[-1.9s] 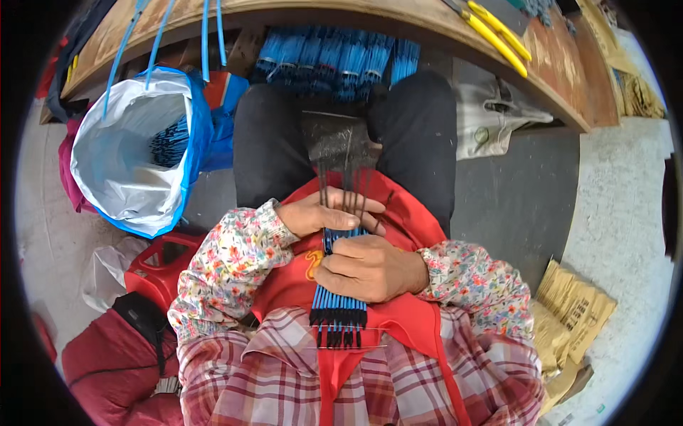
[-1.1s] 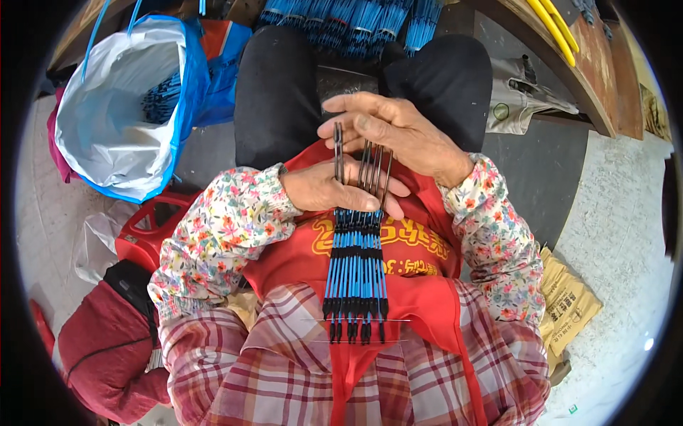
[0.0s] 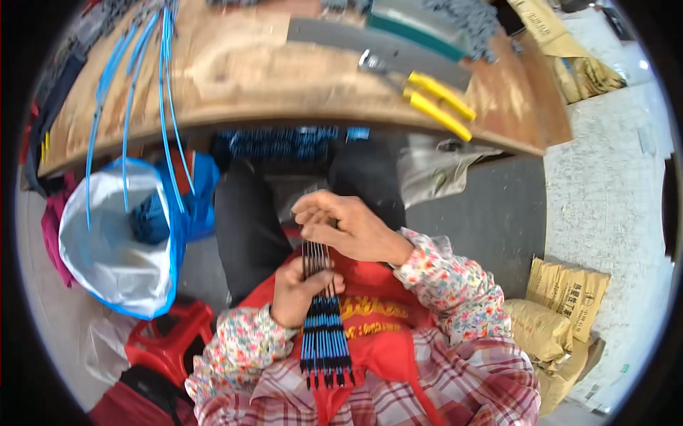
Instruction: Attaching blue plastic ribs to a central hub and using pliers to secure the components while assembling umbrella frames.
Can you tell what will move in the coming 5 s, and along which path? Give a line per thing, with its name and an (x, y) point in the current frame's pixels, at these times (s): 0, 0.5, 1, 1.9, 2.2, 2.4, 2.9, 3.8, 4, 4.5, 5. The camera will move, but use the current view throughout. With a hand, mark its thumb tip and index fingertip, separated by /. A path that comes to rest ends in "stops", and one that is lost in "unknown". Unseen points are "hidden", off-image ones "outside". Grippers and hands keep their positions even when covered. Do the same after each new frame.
thin metal wire: hidden hidden hidden (334, 237) (329, 237) (326, 237) (320, 239) (304, 253) (303, 254) (308, 248) (308, 247)
right hand: (311, 224)/(304, 213) (420, 17)/(421, 15) (418, 21)/(419, 21) (355, 236)/(344, 233) (354, 240)/(339, 234) (352, 238)/(335, 233) (343, 240)/(326, 234) (330, 252)/(310, 249) (330, 253)/(309, 251) (331, 251)/(313, 245) (335, 246)/(316, 244)

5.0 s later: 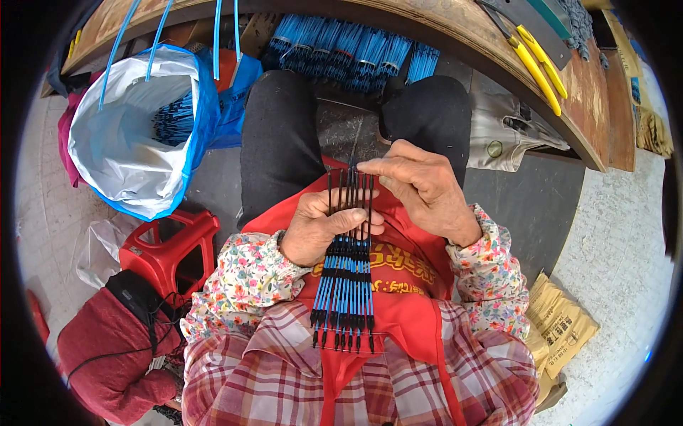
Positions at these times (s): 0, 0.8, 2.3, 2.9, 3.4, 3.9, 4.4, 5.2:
thin metal wire: (355, 169) (366, 172) (363, 169) (356, 171) (349, 172) (343, 173) (342, 175) (346, 170)
left hand: (360, 209)/(374, 196) (364, 212)/(372, 209) (359, 210)/(370, 201) (355, 205)/(370, 200) (340, 193)/(370, 201) (330, 190)/(371, 196) (332, 193)/(370, 201) (363, 202)/(377, 210)
right hand: (387, 177)/(367, 168) (386, 176)/(375, 169) (374, 172)/(374, 172) (367, 174)/(364, 170) (361, 174)/(358, 172) (353, 177)/(352, 175) (352, 179)/(351, 177) (359, 177)/(360, 170)

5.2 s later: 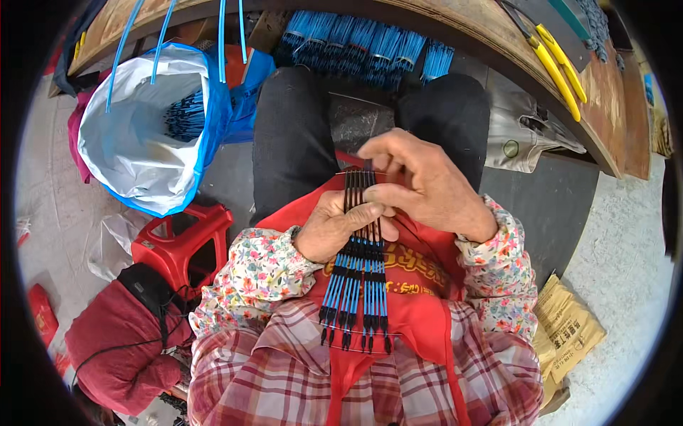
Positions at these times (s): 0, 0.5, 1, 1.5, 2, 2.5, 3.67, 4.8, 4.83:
bundle of blue and black umbrella ribs: (360, 265) (361, 266) (360, 266) (360, 266) (364, 261) (380, 192) (403, 133) stops
thin metal wire: (360, 171) (372, 172) (356, 172) (332, 172) (350, 157) (377, 137) (380, 43) (404, 57) (403, 60)
left hand: (376, 204)/(390, 212) (380, 205)/(394, 212) (383, 208)/(396, 211) (367, 212)/(378, 198) (362, 326)/(400, 311) (407, 202)/(419, 195) (434, 104)/(436, 97) (420, 95)/(427, 96) (420, 94)/(428, 94)
right hand: (372, 180)/(373, 173) (413, 180)/(412, 176) (396, 175)/(394, 171) (349, 176)/(351, 165) (358, 202)/(363, 208) (431, 149)/(412, 143) (430, 98)/(443, 81) outside outside

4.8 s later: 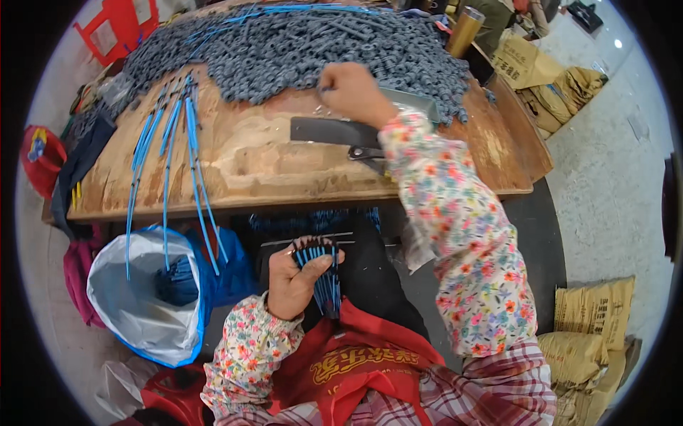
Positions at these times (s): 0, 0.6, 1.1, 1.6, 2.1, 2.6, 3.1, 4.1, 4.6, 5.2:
bundle of blue and black umbrella ribs: (323, 279) (324, 275) (326, 279) (326, 279) (319, 278) (319, 275) (319, 275) (324, 276) (333, 268) (334, 268)
thin metal wire: (309, 237) (307, 227) (302, 231) (303, 230) (294, 229) (299, 224) (299, 227) (299, 237) (318, 226) (318, 226)
grey plastic hub: (321, 91) (359, 221) (344, 227) (341, 233) (331, 229) (323, 213) (325, 216) (340, 225) (353, 219) (353, 219)
left hand: (325, 254)/(331, 251) (331, 249)/(337, 245) (334, 251)/(338, 248) (337, 251)/(336, 232) (327, 251)/(323, 221) (321, 244)/(317, 214) (322, 245)/(317, 215) (332, 251)/(330, 227) (340, 252)/(334, 234) (339, 251)/(339, 235)
right hand: (322, 93)/(322, 86) (360, 202)/(354, 202) (342, 210)/(340, 211) (341, 219)/(337, 216) (335, 214)/(331, 214) (327, 255)/(336, 255) (329, 256)/(339, 257) (337, 242)/(337, 214) (349, 234)/(348, 207) (351, 234)/(350, 204)

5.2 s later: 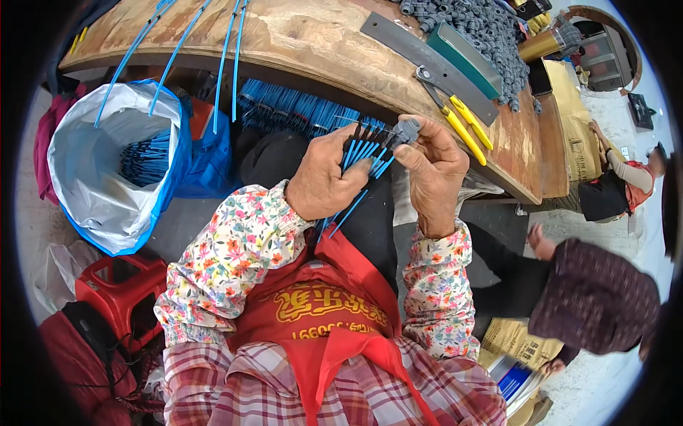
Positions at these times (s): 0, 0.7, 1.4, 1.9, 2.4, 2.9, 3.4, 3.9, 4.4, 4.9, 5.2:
bundle of blue and black umbrella ribs: (357, 179) (366, 181) (370, 187) (380, 180) (380, 185) (375, 186) (388, 196) (393, 193) (394, 197) (386, 203) (383, 174)
thin metal wire: (361, 125) (375, 124) (378, 125) (393, 132) (381, 119) (385, 114) (405, 129) (407, 123) (413, 126) (403, 128) (381, 89)
grey plastic hub: (404, 133) (407, 139) (414, 152) (423, 144) (423, 147) (421, 150) (443, 168) (444, 164) (447, 173) (437, 183) (429, 126)
left hand: (371, 161)/(379, 145) (375, 163)/(381, 148) (378, 171)/(388, 154) (387, 170)/(385, 145) (393, 165)/(393, 149) (392, 159)/(390, 161) (410, 185)/(408, 167) (413, 171)/(422, 166) (413, 168)/(422, 170) (392, 183)/(407, 182) (404, 141)/(412, 145)
right hand: (397, 148)/(407, 117) (396, 157)/(406, 121) (393, 170)/(407, 133) (411, 156)/(424, 126) (416, 162)/(421, 126) (408, 169)/(415, 131) (444, 198)/(432, 148) (457, 199)/(429, 149) (452, 212)/(431, 152) (437, 221)/(418, 155) (430, 152)/(443, 103)

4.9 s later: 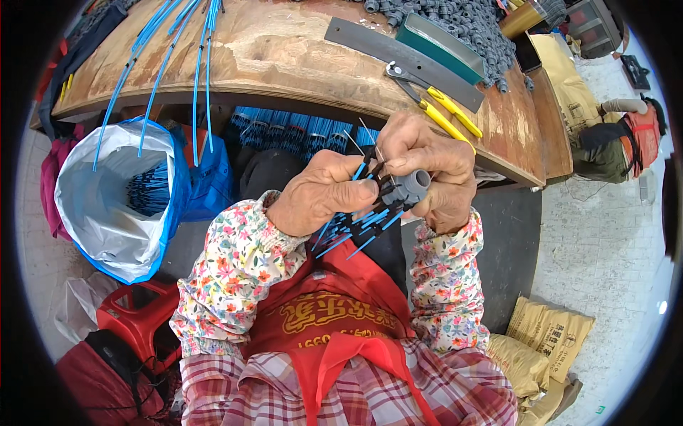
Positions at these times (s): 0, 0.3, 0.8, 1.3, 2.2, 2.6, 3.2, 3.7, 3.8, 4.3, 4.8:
bundle of blue and black umbrella ribs: (363, 213) (351, 186) (375, 182) (373, 175) (368, 204) (366, 197) (378, 197) (371, 199) (371, 204) (380, 212) (376, 233)
thin metal wire: (370, 134) (336, 101) (368, 127) (370, 126) (367, 144) (364, 136) (386, 146) (379, 145) (379, 147) (384, 160) (410, 180)
grey plastic hub: (409, 187) (391, 129) (412, 138) (410, 140) (406, 155) (405, 153) (410, 155) (406, 157) (405, 162) (412, 177) (431, 208)
left hand: (367, 192)/(389, 187) (367, 150)/(383, 150) (388, 166)/(386, 142) (377, 162)/(373, 134) (380, 176)/(377, 181) (380, 174)/(379, 165) (376, 181)/(376, 168) (375, 179)/(375, 166) (378, 181)/(378, 168) (385, 196)/(384, 180) (396, 230)/(391, 212)
right hand: (413, 226)/(386, 161) (394, 157)/(404, 102) (401, 154)/(411, 120) (400, 154)/(411, 121) (403, 179)/(398, 134) (380, 180)/(396, 128) (399, 167)/(408, 130) (394, 178)/(401, 138) (396, 180)/(401, 141) (401, 199)/(406, 158) (415, 243)/(422, 189)

